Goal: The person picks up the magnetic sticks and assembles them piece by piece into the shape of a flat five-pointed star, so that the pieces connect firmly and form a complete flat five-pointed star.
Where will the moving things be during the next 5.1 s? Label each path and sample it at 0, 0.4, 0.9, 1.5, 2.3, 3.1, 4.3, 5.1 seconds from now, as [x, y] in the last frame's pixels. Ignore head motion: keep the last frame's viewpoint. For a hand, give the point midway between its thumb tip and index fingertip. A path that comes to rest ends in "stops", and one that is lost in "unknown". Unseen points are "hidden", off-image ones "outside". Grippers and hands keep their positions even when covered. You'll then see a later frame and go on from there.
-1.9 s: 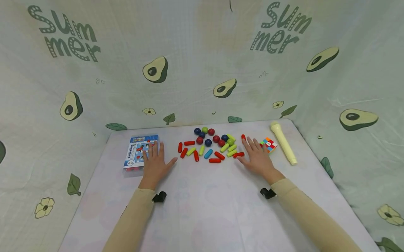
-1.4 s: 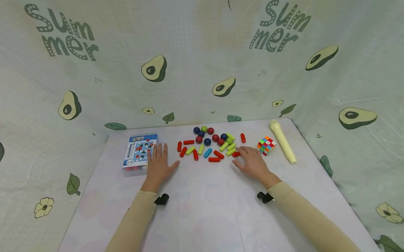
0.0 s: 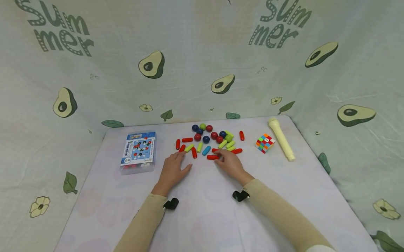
dark blue magnetic ball: [206, 139] [206, 139] [206, 139] [206, 139] [206, 139] [215, 145] [216, 144] [210, 145]
left hand: [189, 160] [190, 158] [196, 147] [203, 140] [207, 140] [211, 141] [218, 145] [212, 145]

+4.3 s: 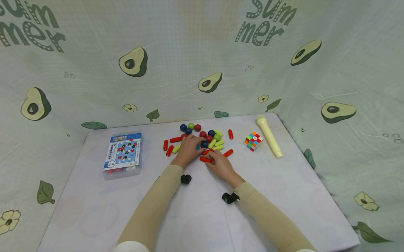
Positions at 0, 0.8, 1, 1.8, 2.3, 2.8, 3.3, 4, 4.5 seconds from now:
dark blue magnetic ball: [205, 144] [199, 145] [197, 147] [197, 159] stops
left hand: [206, 145] [200, 145] [199, 148] [199, 160] [199, 161] [199, 160] [199, 160] [185, 150] [178, 144]

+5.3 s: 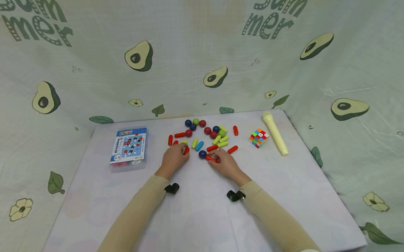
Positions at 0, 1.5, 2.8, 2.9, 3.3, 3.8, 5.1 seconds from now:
dark blue magnetic ball: [203, 154] [203, 154] [196, 154] stops
red magnetic stick: [186, 150] [193, 161] [191, 164] stops
left hand: [188, 152] [196, 159] [198, 155] stops
right hand: [209, 160] [206, 161] [221, 135] [220, 135] [219, 137] [219, 138] [222, 141]

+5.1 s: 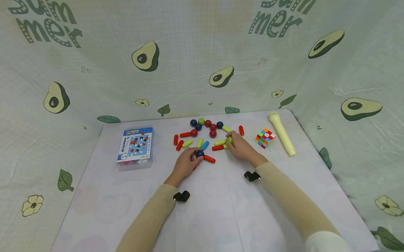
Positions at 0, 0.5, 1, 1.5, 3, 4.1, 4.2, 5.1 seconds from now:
lime green magnetic ball: [229, 140] [224, 155] [218, 164] stops
red magnetic ball: [194, 133] [194, 133] [194, 133] [194, 133] [194, 133] [194, 133] [194, 133] [187, 125]
left hand: [203, 155] [202, 155] [203, 155] [202, 154] [188, 138] [195, 134] [195, 133] [188, 125]
right hand: [228, 141] [222, 158] [217, 167] [216, 166] [212, 164] stops

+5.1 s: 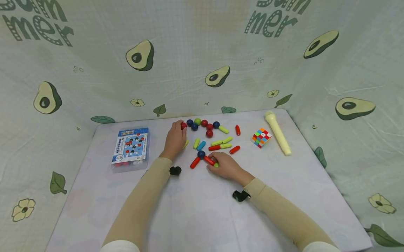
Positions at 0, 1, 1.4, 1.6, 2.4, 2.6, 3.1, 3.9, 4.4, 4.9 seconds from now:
red magnetic ball: [184, 125] [187, 131] [187, 137] [188, 143] [187, 162] [188, 162] [188, 163] [188, 164] [189, 164] [191, 167]
left hand: [184, 126] [189, 132] [190, 138] [190, 145] [190, 164] [191, 165] [191, 165] [191, 165] [192, 167] [193, 169]
right hand: [208, 165] [208, 164] [210, 162] [210, 162] [210, 161] [210, 160] [206, 156] [199, 158] [205, 157] [217, 165]

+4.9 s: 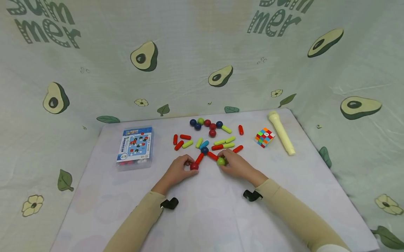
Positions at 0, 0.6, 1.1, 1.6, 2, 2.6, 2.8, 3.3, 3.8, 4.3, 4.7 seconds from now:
lime green magnetic stick: [229, 145] [229, 145] [227, 146] [226, 146] [225, 146] [230, 161] [231, 162] [227, 171] [222, 173] stops
right hand: [220, 164] [223, 160] [226, 149] [224, 148] [222, 148] [228, 163] [230, 165] [227, 171] [224, 172] stops

